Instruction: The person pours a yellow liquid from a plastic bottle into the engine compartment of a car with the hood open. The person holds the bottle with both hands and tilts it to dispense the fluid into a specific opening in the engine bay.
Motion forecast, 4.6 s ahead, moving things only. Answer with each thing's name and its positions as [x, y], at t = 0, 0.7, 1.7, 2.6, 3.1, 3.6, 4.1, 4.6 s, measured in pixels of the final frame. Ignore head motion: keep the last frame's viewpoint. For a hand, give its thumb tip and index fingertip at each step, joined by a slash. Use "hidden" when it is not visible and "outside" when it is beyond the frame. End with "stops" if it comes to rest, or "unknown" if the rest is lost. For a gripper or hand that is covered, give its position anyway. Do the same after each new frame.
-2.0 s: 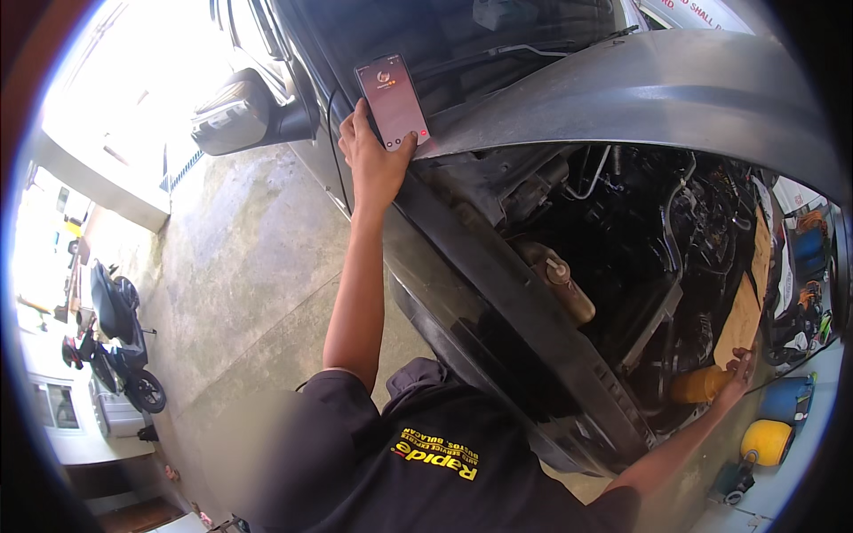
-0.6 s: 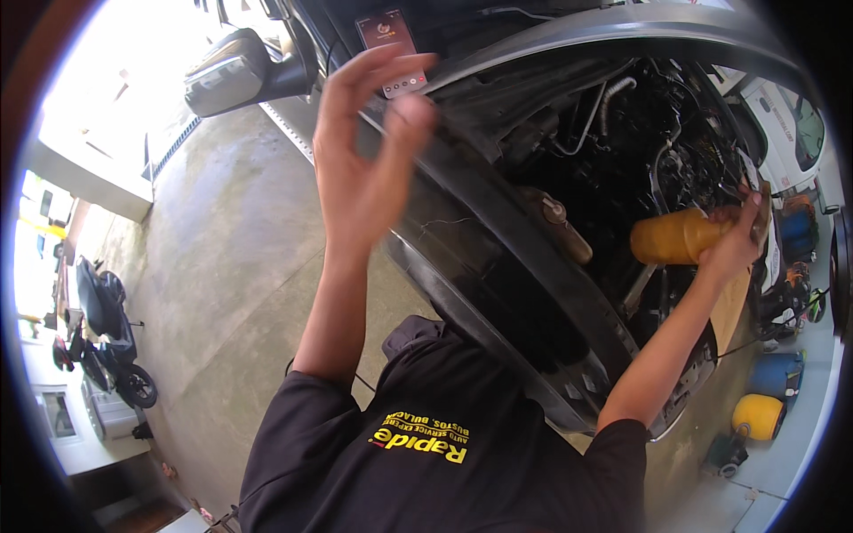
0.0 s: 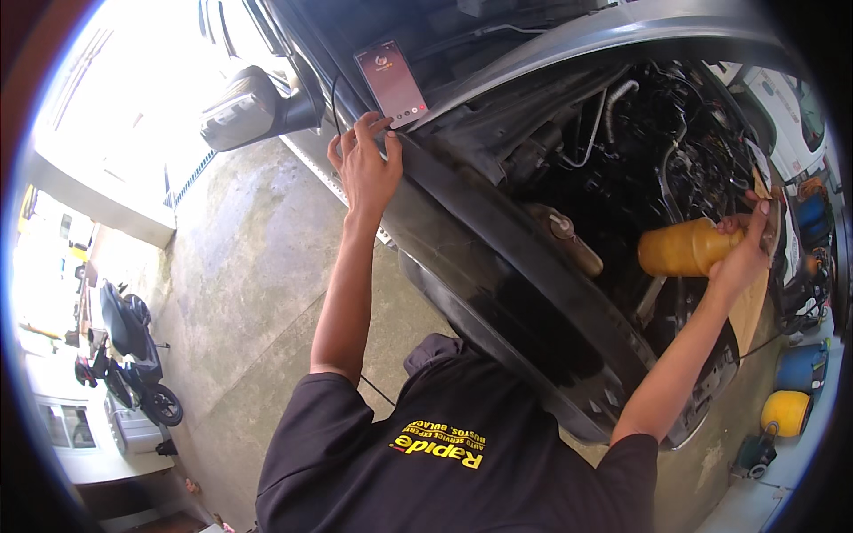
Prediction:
yellow plastic spray bottle: [693, 248] [695, 246] [664, 225] [641, 230] [626, 221] [623, 223] [623, 221] [614, 217]
left hand: [389, 133]/[373, 116] [393, 137]/[375, 118] [652, 281]/[656, 235] [636, 270]/[646, 249] [616, 258]/[626, 233] [626, 253]/[624, 236] [632, 248]/[631, 230] [625, 239]/[621, 223]
right hand: [762, 198]/[748, 192] [763, 200]/[750, 193] [700, 143]/[692, 150] [663, 152]/[662, 156] [653, 148]/[646, 158] [644, 147]/[642, 151] [647, 147]/[651, 150] [635, 143]/[636, 151]

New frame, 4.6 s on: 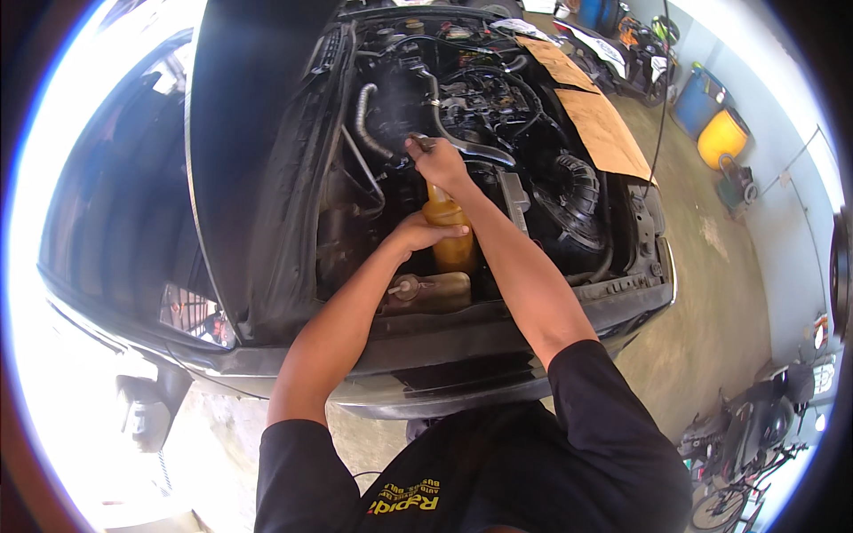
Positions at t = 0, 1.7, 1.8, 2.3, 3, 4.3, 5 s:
yellow plastic spray bottle: [446, 217] [446, 221] [447, 219] [447, 215] [449, 217] [475, 212] [478, 215]
left hand: [468, 230]/[456, 214] [463, 233]/[445, 213] [463, 232]/[445, 213] [463, 228]/[445, 209] [465, 229]/[448, 212] [491, 222]/[463, 201] [491, 221]/[471, 194]
right hand: [406, 143]/[416, 144] [406, 147]/[418, 150] [404, 144]/[416, 149] [408, 142]/[419, 142] [408, 140]/[420, 148] [446, 139]/[450, 144] [451, 152]/[453, 140]

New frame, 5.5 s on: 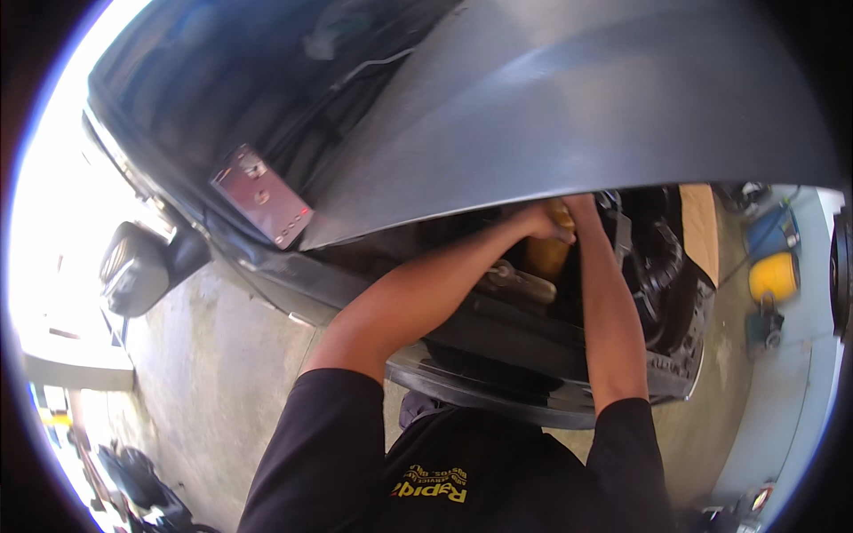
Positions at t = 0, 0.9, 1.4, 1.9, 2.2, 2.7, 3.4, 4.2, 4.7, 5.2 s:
yellow plastic spray bottle: [553, 233] [548, 217] stops
left hand: [570, 243]/[561, 216] [558, 236]/[554, 211] [550, 241]/[550, 212] [558, 241]/[553, 211] [565, 243]/[569, 220] [556, 237]/[554, 211] stops
right hand: [548, 149]/[555, 140] [546, 130]/[546, 147] [539, 133]/[542, 139] [553, 130]/[553, 128] stops

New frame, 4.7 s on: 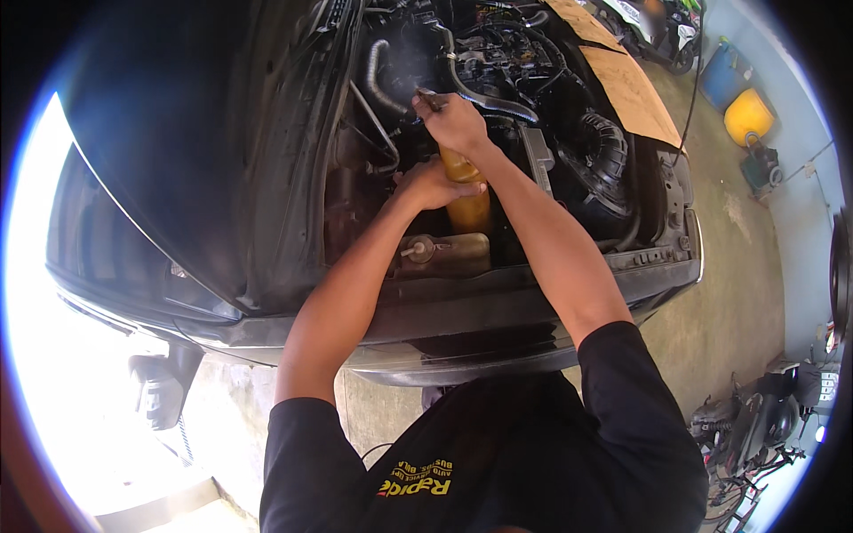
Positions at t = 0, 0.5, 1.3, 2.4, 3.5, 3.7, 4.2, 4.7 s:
yellow plastic spray bottle: [462, 177] [462, 177] [464, 178] [461, 179] [465, 174] [478, 169] [519, 168] [504, 174]
left hand: [478, 190]/[469, 165] [479, 189]/[472, 166] [481, 190]/[473, 166] [475, 189]/[464, 161] [483, 191]/[466, 168] [497, 183]/[468, 166] [546, 184]/[501, 164] [530, 177]/[497, 156]
right hand: [414, 103]/[422, 101] [416, 102]/[422, 104] [421, 101]/[437, 110] [414, 104]/[428, 108] [422, 102]/[437, 104] [440, 91]/[448, 92] [469, 75]/[471, 90] [440, 92]/[452, 102]

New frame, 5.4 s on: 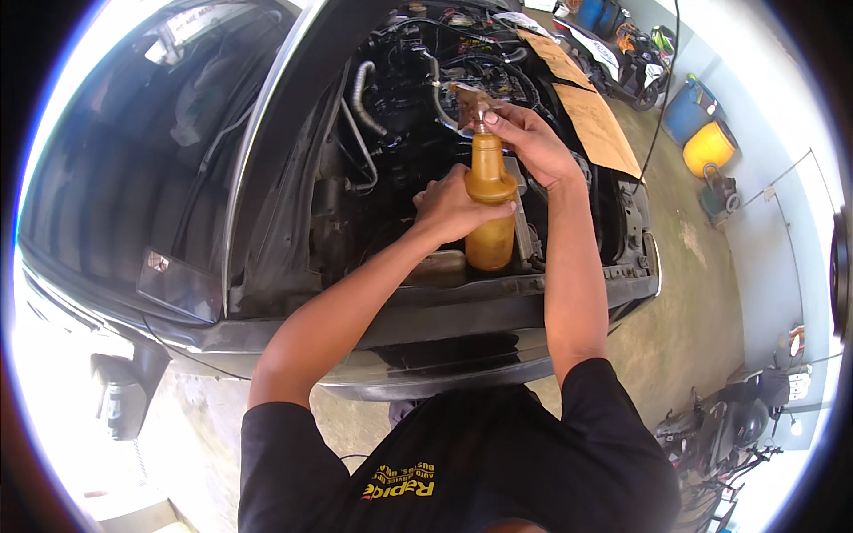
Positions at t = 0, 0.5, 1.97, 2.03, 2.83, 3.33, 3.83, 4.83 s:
yellow plastic spray bottle: [490, 195] [470, 179] [427, 215] [425, 214] [433, 211] stops
left hand: [514, 207]/[480, 180] [494, 195]/[454, 167] [450, 191]/[437, 173] [447, 195]/[437, 177] [456, 198]/[450, 185] [455, 196]/[441, 178] [456, 182]/[444, 172] [444, 175]/[443, 170]
right hand: [484, 117]/[472, 115] [475, 113]/[468, 107] [435, 178]/[435, 175] [431, 180]/[430, 176] [430, 155]/[443, 160] [426, 158]/[441, 156] [440, 155]/[454, 154] [437, 155]/[448, 158]

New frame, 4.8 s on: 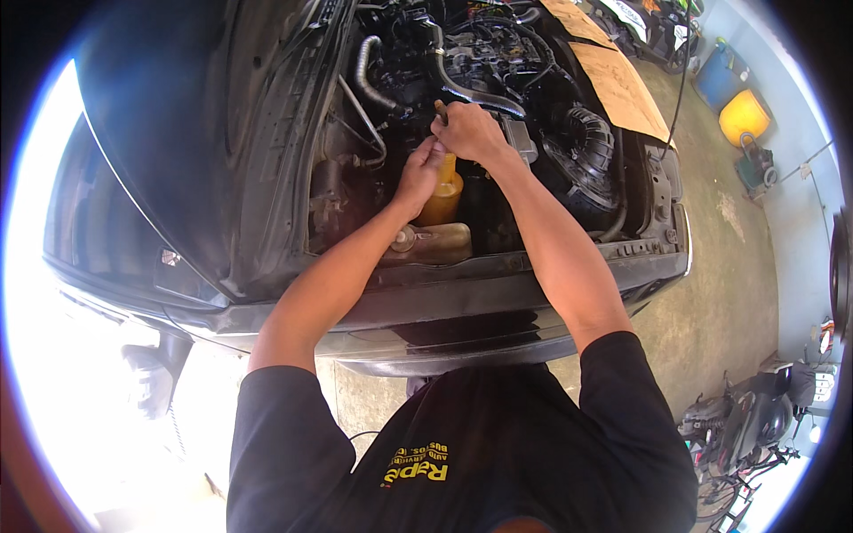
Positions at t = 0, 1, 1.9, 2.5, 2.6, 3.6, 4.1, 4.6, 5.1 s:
yellow plastic spray bottle: [443, 184] [435, 186] [406, 144] [404, 146] [403, 144] [399, 138] [398, 133] [399, 126] [403, 112]
left hand: [446, 144]/[447, 139] [449, 147]/[432, 131] [384, 73]/[384, 81] [381, 71]/[385, 80] [379, 71]/[384, 79] [370, 59]/[379, 69] [371, 53]/[377, 54] stops
right hand: [436, 124]/[450, 126] [424, 128]/[444, 129] [399, 181]/[428, 143] [402, 178]/[430, 144] [402, 178]/[429, 143] [399, 175]/[426, 136] [396, 172]/[424, 130] [397, 165]/[423, 123] [396, 145]/[418, 105]

